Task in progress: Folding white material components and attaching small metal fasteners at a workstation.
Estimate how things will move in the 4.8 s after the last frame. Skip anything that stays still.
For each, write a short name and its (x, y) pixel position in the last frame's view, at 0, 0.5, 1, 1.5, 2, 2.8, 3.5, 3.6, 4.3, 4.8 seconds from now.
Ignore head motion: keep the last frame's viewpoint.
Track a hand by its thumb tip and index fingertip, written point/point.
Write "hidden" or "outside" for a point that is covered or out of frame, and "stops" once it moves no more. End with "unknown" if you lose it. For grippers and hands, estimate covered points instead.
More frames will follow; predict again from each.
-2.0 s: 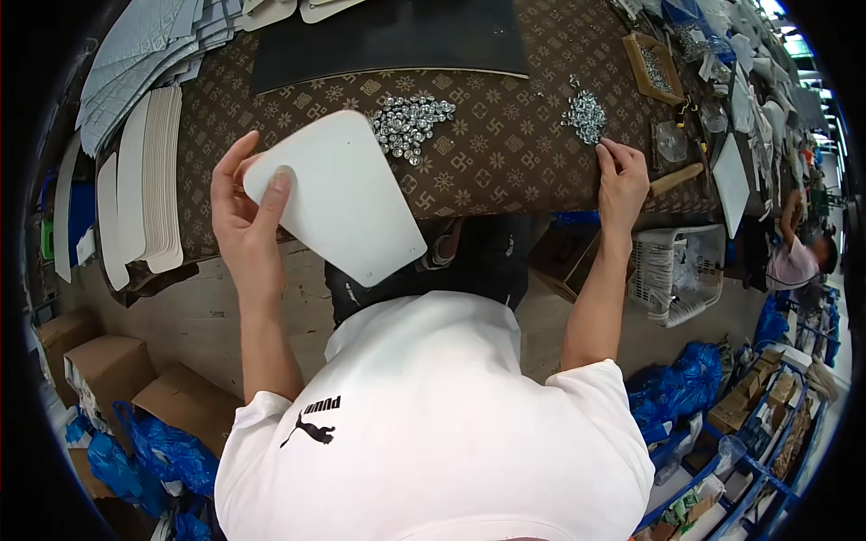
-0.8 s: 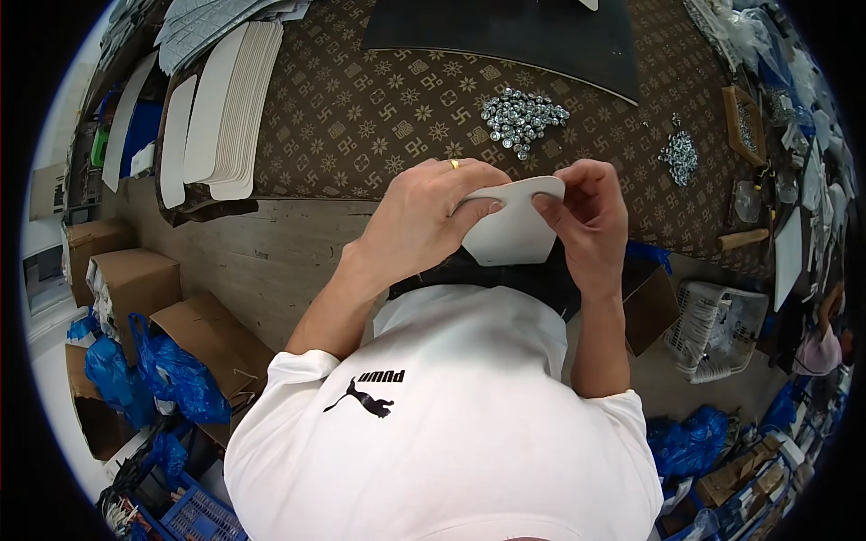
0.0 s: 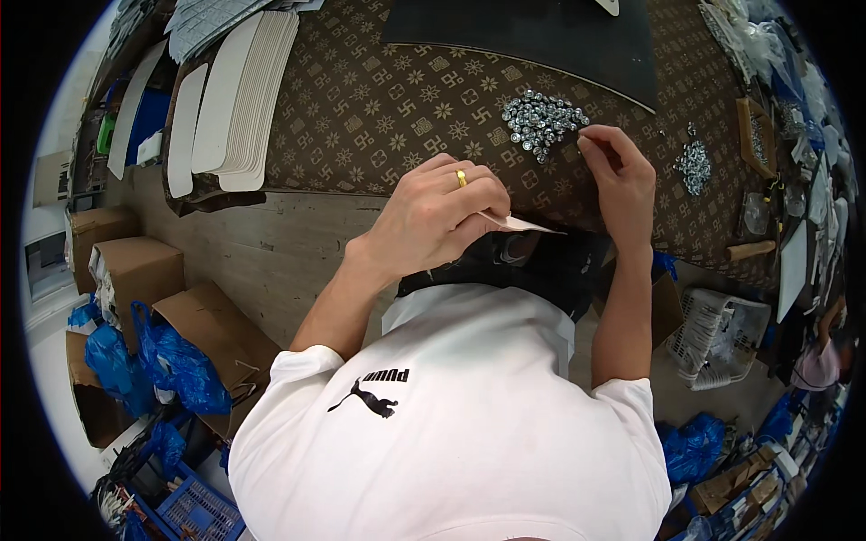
white rounded panel: (517, 225) (527, 249) (532, 244) (548, 173) outside outside hidden hidden hidden hidden
white rounded panel: (223, 92) (223, 92) (223, 92) (223, 92) (223, 92) (249, 89) (485, 249) (490, 250) (503, 244) (501, 252)
small silver metal stud: (580, 133) (526, 228) (532, 229) hidden hidden hidden hidden hidden hidden hidden
left hand: (497, 219)/(497, 211) (505, 231)/(511, 228) (513, 232)/(527, 224) (480, 113)/(496, 88) outside (219, 73)/(221, 47) (505, 222)/(502, 206) (518, 229)/(516, 208) (525, 228)/(525, 205) (520, 236)/(523, 220)
right hand: (582, 145)/(584, 138) (534, 236)/(528, 220) (534, 237)/(537, 210) (664, 180)/(662, 175) (678, 180)/(688, 179) (716, 182)/(711, 182) (550, 213)/(551, 205) (550, 211)/(553, 202) (564, 192)/(557, 182) (587, 145)/(586, 136)

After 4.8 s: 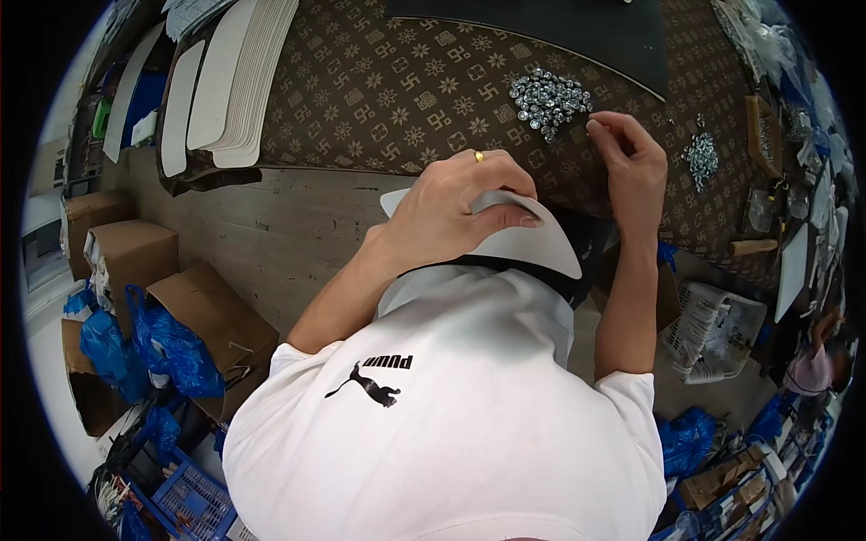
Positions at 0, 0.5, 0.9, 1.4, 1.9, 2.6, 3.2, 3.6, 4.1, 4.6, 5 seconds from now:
white rounded panel: (503, 233) (501, 235) (523, 240) (505, 138) (512, 177) (541, 205) (533, 205) (527, 221) (540, 231) (543, 228) (563, 233)
left hand: (524, 216)/(528, 200) (515, 223)/(524, 209) (527, 218)/(538, 189) (424, 106)/(417, 84) (487, 161)/(487, 138) (536, 200)/(542, 174) (521, 186)/(533, 147) (520, 185)/(520, 165) (517, 192)/(518, 189) (518, 184)/(521, 183) (533, 189)/(551, 170)
right hand: (595, 127)/(594, 118) (535, 220)/(528, 203) (560, 227)/(540, 211) (701, 189)/(705, 184) (661, 181)/(658, 173) (582, 185)/(592, 173) (564, 169)/(582, 147) (607, 114)/(607, 116) (570, 151)/(571, 144) (553, 194)/(545, 179) (583, 207)/(565, 189)

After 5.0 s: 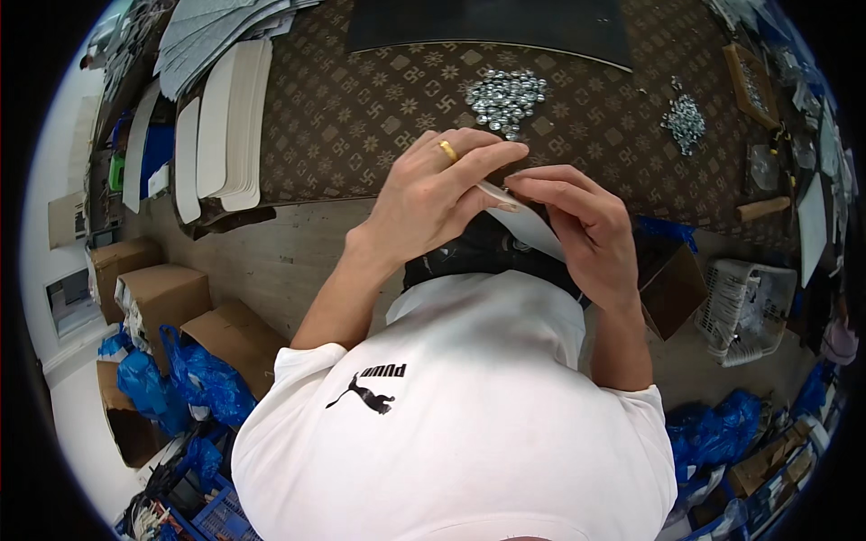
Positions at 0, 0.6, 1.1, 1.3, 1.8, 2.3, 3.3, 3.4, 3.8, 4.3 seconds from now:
white rounded panel: (528, 227) (327, 127) (363, 138) (362, 144) (483, 220) (495, 218) (468, 227) (473, 227) (485, 233) (468, 199)
left hand: (494, 190)/(504, 168) (235, 177)/(235, 168) (376, 89)/(348, 66) (352, 99)/(337, 90) (468, 186)/(466, 157) (484, 204)/(484, 173) (464, 217)/(460, 205) (467, 216)/(464, 208) (472, 219)/(467, 212) (441, 168)/(437, 148)
right hand: (547, 197)/(520, 184) (687, 147)/(694, 142) (715, 168)/(713, 154) (669, 166)/(664, 144) (502, 163)/(495, 147) (508, 188)/(505, 176) (521, 150)/(526, 138) (513, 172)/(514, 158) (506, 218)/(490, 208) (602, 172)/(582, 151)

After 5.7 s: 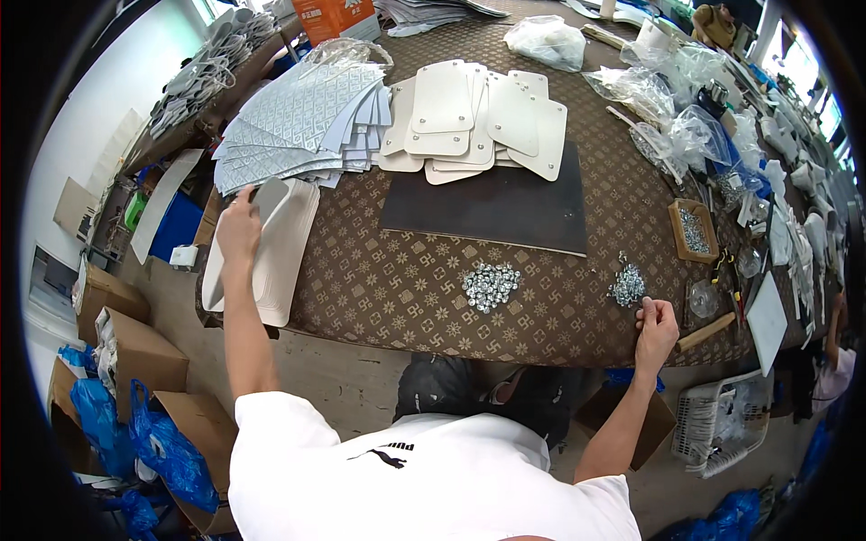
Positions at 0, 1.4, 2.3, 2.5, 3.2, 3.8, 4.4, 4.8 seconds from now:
white rounded panel: (514, 114) hidden hidden hidden hidden (505, 112) (576, 190) (363, 153)
white rounded panel: (264, 237) (489, 383) (469, 373) (462, 375) (471, 394) (342, 291) stops
left hand: (255, 210)/(250, 193) (506, 363)/(510, 341) (472, 365)/(471, 351) (471, 366)/(465, 356) (475, 372)/(480, 354) (310, 227)/(302, 225) (518, 266)/(516, 248) (267, 248)/(267, 230)
right hand: (646, 297)/(645, 307) (520, 349)/(526, 341) (523, 283)/(528, 276) (514, 297)/(518, 290) (476, 362)/(476, 366) (517, 141)/(523, 125) (544, 263)/(561, 231) (627, 311)/(631, 303)

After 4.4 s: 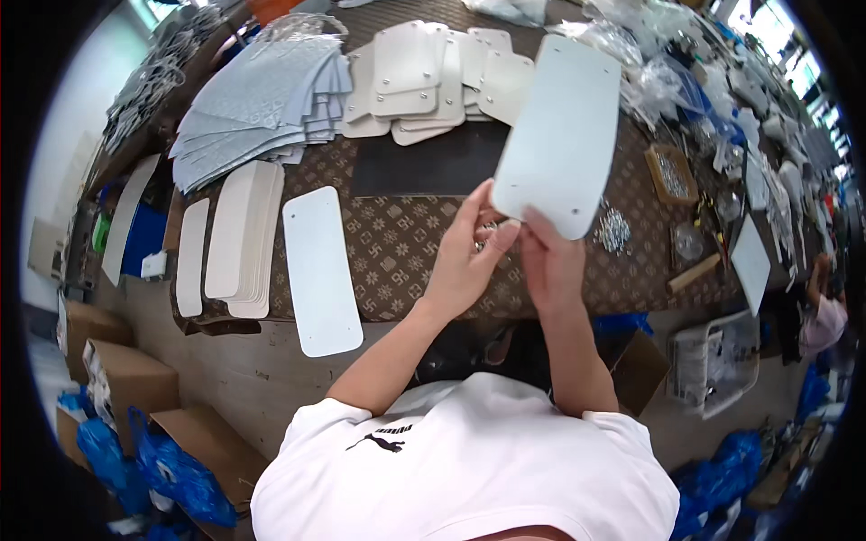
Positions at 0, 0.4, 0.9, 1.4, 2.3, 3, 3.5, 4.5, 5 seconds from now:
white rounded panel: (558, 135) (317, 118) (312, 361) (487, 327) (492, 330) (471, 340) (491, 330) (500, 327) (506, 333)
left hand: (504, 218)/(499, 200) (237, 234)/(234, 215) (195, 334)/(190, 318) (482, 302)/(478, 286) (487, 314)/(496, 295) (465, 332)/(460, 319) (469, 324)/(467, 313) (501, 310)/(506, 288) (502, 311)/(502, 292)
right hand: (530, 212)/(543, 179) (615, 257)/(618, 248) (628, 250)/(631, 247) (595, 275)/(595, 273) (510, 306)/(514, 300) (510, 226)/(509, 219) (494, 286)/(486, 281) (515, 305)/(503, 293) (524, 315)/(520, 299)

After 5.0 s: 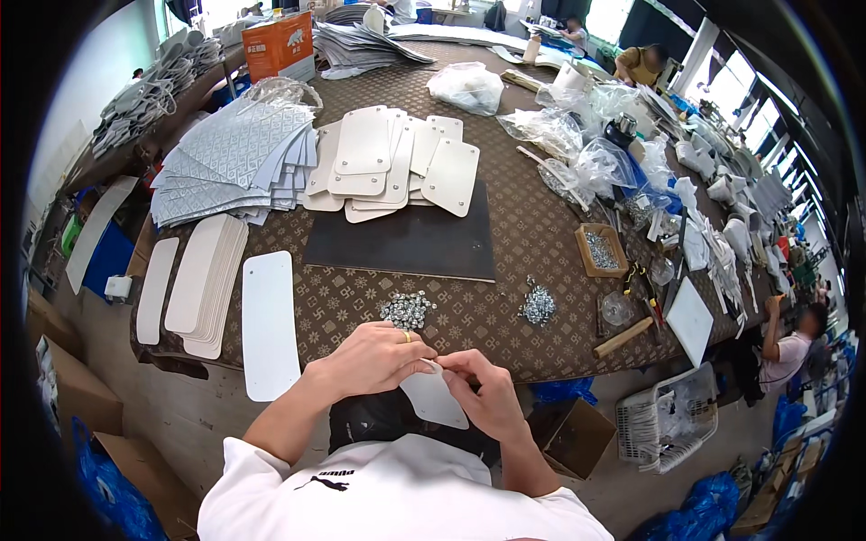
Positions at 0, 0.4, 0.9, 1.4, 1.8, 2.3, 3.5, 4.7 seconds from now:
white rounded panel: (433, 395) (443, 316) (364, 142) stops
white rounded panel: (269, 325) (269, 325) (269, 325) (270, 331) (274, 325) (273, 322) (402, 402) (419, 401)
left hand: (426, 372)/(427, 355) (410, 266)/(416, 256) (357, 185)/(350, 153) (253, 293)/(232, 282) (285, 268)/(262, 220) (264, 298)/(263, 282) (392, 378)/(389, 368) (422, 364)/(420, 349)
right hand: (446, 376)/(443, 362) (532, 319)/(535, 311) (542, 311)/(547, 307) (570, 303)/(571, 301) (567, 316)/(567, 312) (469, 335)/(473, 325) (424, 334)/(423, 330) (434, 342)/(424, 343)

